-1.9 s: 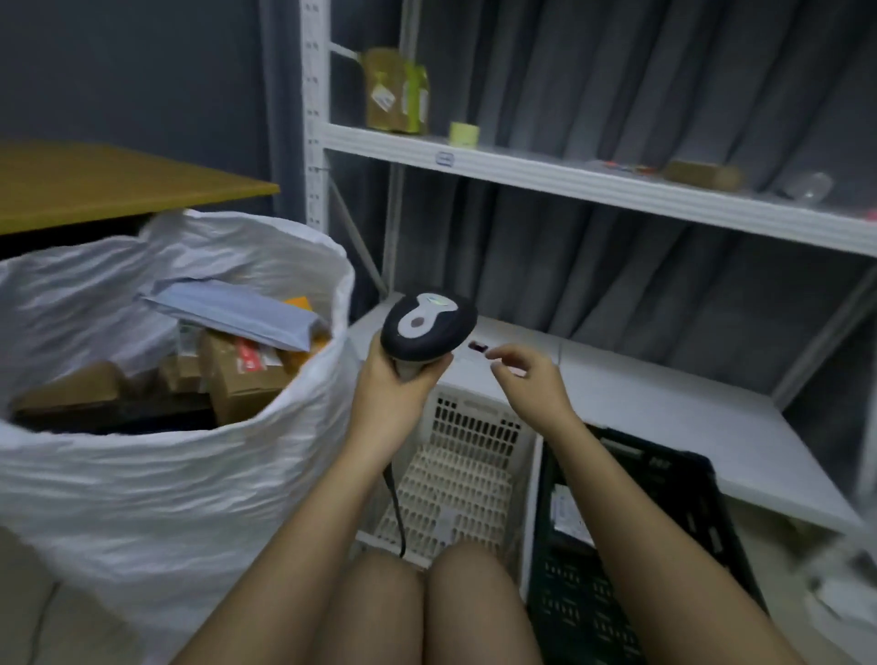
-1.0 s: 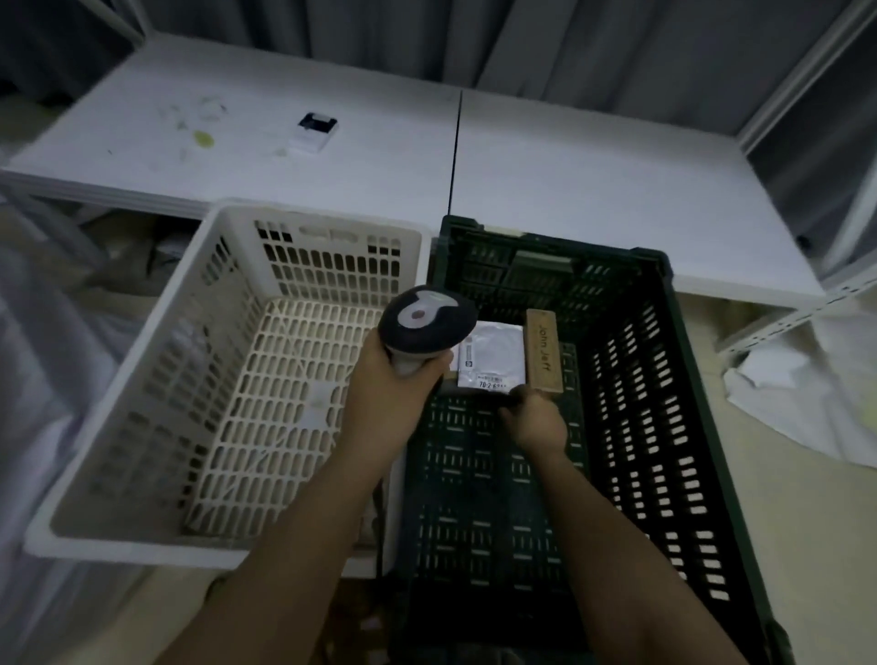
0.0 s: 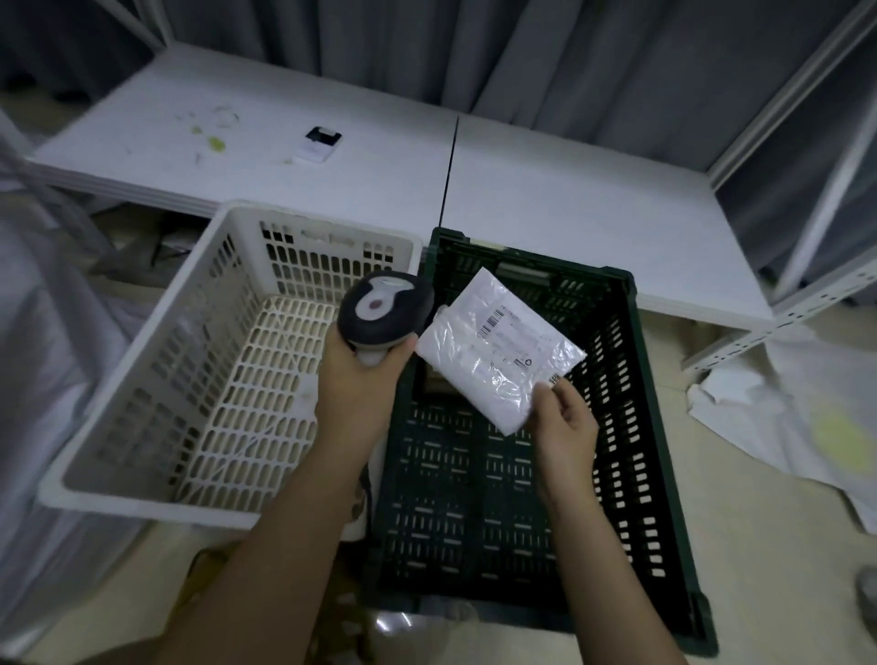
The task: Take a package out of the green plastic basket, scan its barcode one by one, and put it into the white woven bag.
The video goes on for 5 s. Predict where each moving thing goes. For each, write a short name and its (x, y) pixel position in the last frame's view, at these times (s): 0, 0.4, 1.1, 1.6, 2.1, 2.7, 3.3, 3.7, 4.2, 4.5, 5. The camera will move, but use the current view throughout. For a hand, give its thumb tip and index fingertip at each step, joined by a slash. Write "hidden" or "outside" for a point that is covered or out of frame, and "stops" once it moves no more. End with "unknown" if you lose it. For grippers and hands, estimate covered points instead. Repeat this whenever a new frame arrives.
black and gray barcode scanner: (382, 318) (326, 356) (314, 366) (357, 388) (404, 415) (407, 412) hidden hidden hidden hidden (439, 350)
white plastic mailer: (497, 350) (471, 394) (419, 455) (425, 506) (475, 377) (471, 383) hidden hidden hidden hidden hidden
left hand: (415, 334)/(375, 297) (370, 380)/(321, 326) (351, 419)/(311, 354) (371, 438)/(342, 363) (426, 462)/(404, 385) (421, 458)/(399, 382) unknown
right hand: (535, 388)/(522, 380) (520, 442)/(509, 422) (500, 435)/(521, 405) (466, 421)/(458, 408) (530, 340)/(530, 333) (524, 345)/(523, 336) unknown

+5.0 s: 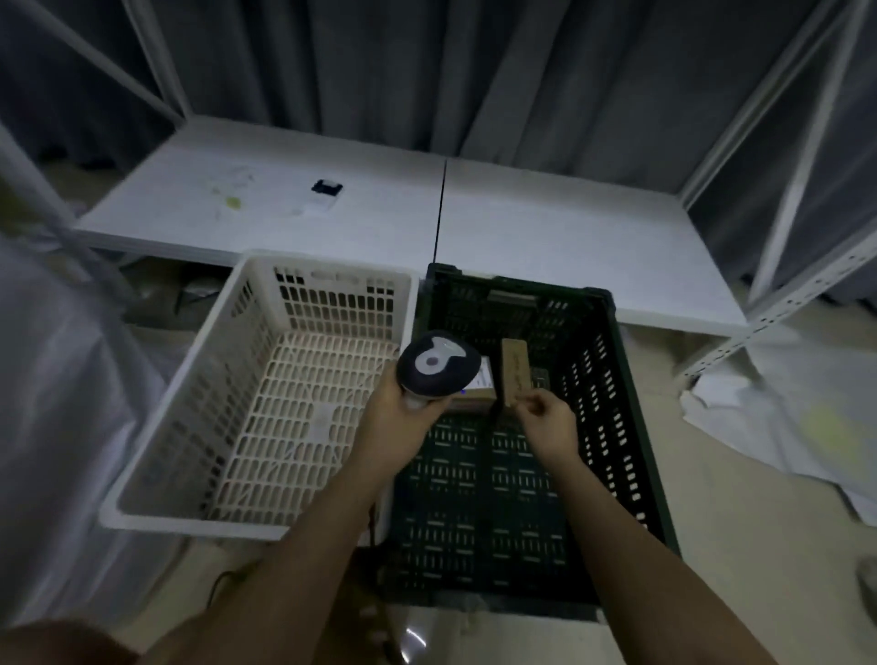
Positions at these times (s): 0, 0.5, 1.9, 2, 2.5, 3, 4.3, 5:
black and gray barcode scanner: (436, 372) (410, 333) (416, 354) (413, 355) (362, 353) (309, 390) (333, 392) (346, 386)
small cardboard box with red-printed tape: (476, 384) (460, 379) (476, 492) (480, 484) (429, 426) (385, 444) (419, 423) (455, 383)
left hand: (449, 397)/(426, 353) (422, 349)/(402, 322) (426, 372)/(408, 337) (423, 373)/(406, 337) (385, 372)/(355, 337) (340, 410)/(326, 380) (360, 425)/(342, 387) (370, 418)/(351, 379)
right hand: (516, 405)/(515, 402) (448, 405)/(455, 378) (446, 478)/(494, 455) (449, 470)/(496, 445) (421, 455)/(468, 382) (383, 492)/(420, 404) (433, 431)/(473, 379) (490, 380)/(513, 362)

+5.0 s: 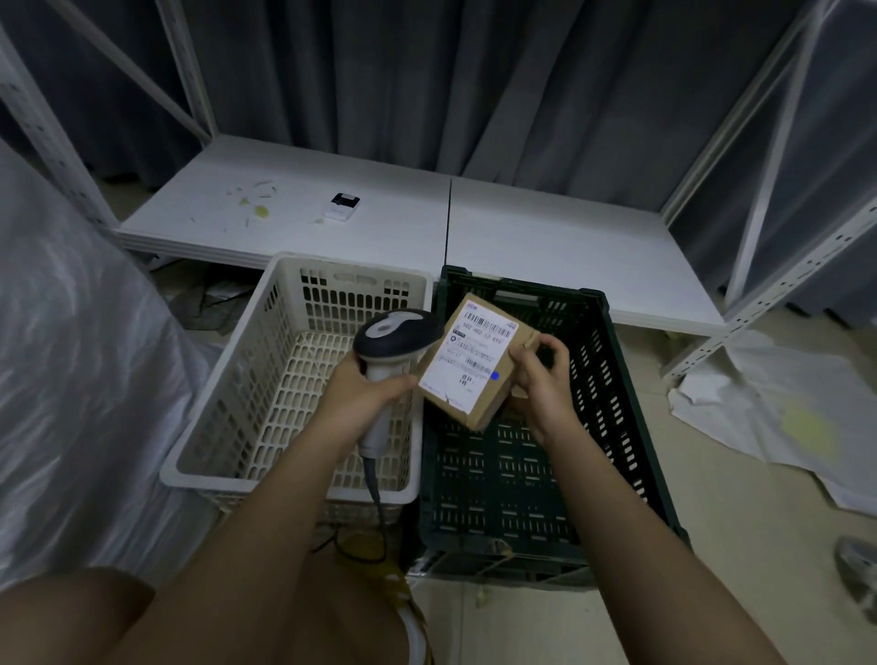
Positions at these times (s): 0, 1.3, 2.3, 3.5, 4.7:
black and gray barcode scanner: (393, 350) (408, 368) hidden hidden hidden
small cardboard box with red-printed tape: (476, 361) (472, 334) hidden outside outside
large white woven bag: (82, 377) (82, 377) (82, 377) outside outside
left hand: (414, 376)/(396, 345) (419, 387)/(409, 361) unknown
right hand: (510, 351)/(529, 338) (495, 324)/(512, 306) unknown

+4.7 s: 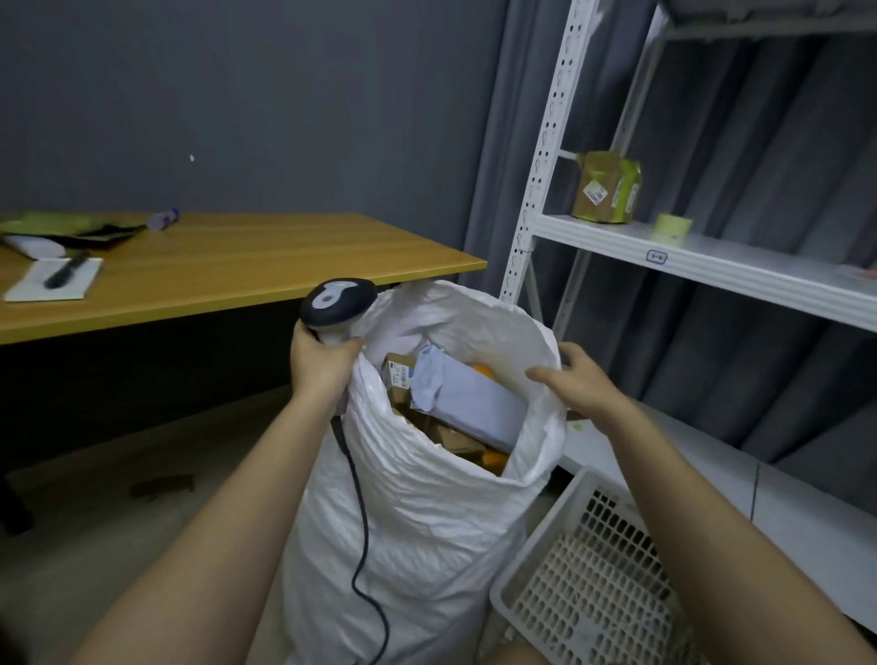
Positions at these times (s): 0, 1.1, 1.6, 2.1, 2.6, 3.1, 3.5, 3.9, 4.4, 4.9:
black and gray barcode scanner: (336, 313) (834, 491) (831, 641) (782, 632) (745, 631) (673, 612) (686, 626) (682, 633) (692, 601) (701, 594)
large white woven bag: (425, 480) (613, 539) stops
left hand: (361, 337)/(322, 312) (855, 541)/(825, 484) outside/(827, 636) (799, 661)/(784, 642) (764, 664)/(742, 632) (703, 650)/(667, 616) (709, 661)/(680, 619) outside/(675, 629) (723, 633)/(684, 594) (727, 624)/(687, 576)
right hand: (527, 370)/(544, 355) outside/(876, 589) outside outside outside outside outside outside outside/(791, 632) (769, 662)/outside

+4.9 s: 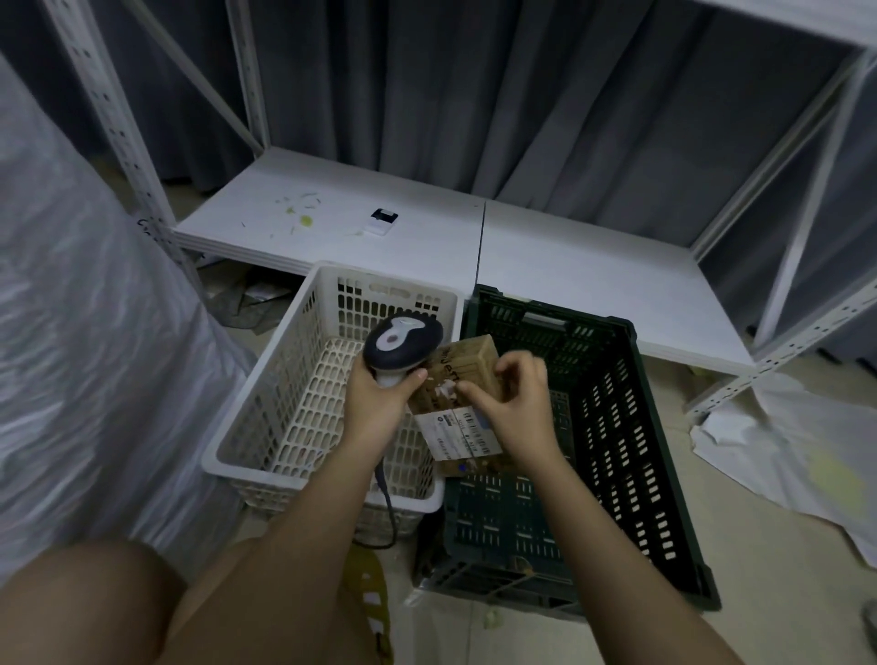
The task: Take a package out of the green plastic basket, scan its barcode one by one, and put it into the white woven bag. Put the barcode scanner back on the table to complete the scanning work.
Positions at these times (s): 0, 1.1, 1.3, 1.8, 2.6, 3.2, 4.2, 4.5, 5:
black and gray barcode scanner: (400, 351) (367, 349) (409, 357) (437, 403) (310, 271) hidden hidden hidden hidden
brown John Jeff cardboard box: (463, 409) (469, 365) (498, 358) (492, 355) (429, 227) hidden outside stops
left hand: (424, 369)/(387, 339) (397, 359)/(359, 340) (439, 374)/(409, 349) (456, 423)/(438, 386) (345, 306)/(295, 257) unknown
right hand: (459, 385)/(494, 368) (514, 378)/(546, 355) (539, 363)/(568, 346) (529, 365)/(556, 352) (479, 249)/(527, 219) unknown

